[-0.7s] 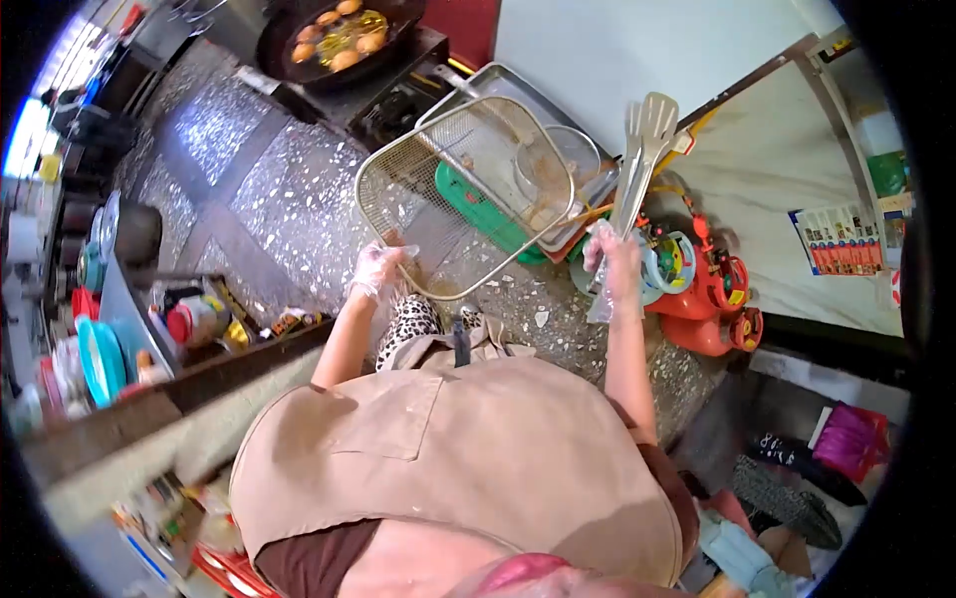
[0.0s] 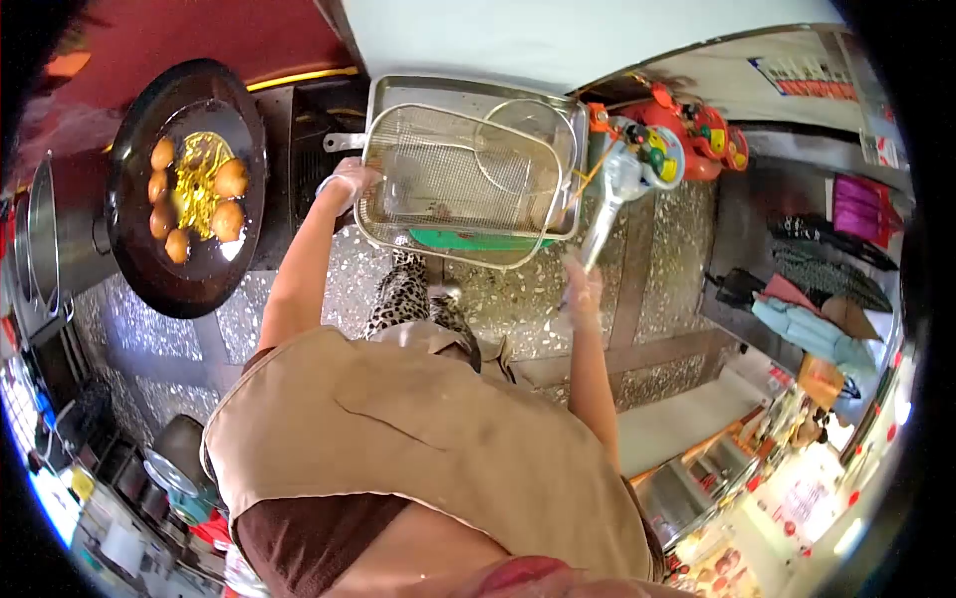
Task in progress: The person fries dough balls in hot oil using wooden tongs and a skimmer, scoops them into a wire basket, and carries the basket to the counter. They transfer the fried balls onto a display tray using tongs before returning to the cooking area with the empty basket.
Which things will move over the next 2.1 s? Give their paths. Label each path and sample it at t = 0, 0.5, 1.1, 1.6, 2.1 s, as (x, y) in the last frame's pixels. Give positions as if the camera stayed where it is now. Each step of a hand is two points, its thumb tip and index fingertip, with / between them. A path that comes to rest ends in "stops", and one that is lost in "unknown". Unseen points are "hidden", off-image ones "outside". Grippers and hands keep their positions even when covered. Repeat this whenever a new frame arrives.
rectangular wire basket: (462, 184) (452, 175) (466, 180) (454, 164) (466, 171)
metal tongs: (603, 221) (533, 203) (556, 226) (526, 198) (488, 211)
long-handled round mesh skimmer: (478, 145) (476, 147) (476, 71) (454, 117) (403, 167)
left hand: (383, 178)/(382, 178) (354, 145)/(349, 144) (358, 106)/(340, 105) (396, 289)/(387, 263) (392, 341)/(383, 327)
right hand: (568, 260)/(571, 254) (508, 239)/(520, 238) (519, 252)/(531, 255) (508, 226)/(519, 229) (507, 216)/(535, 220)

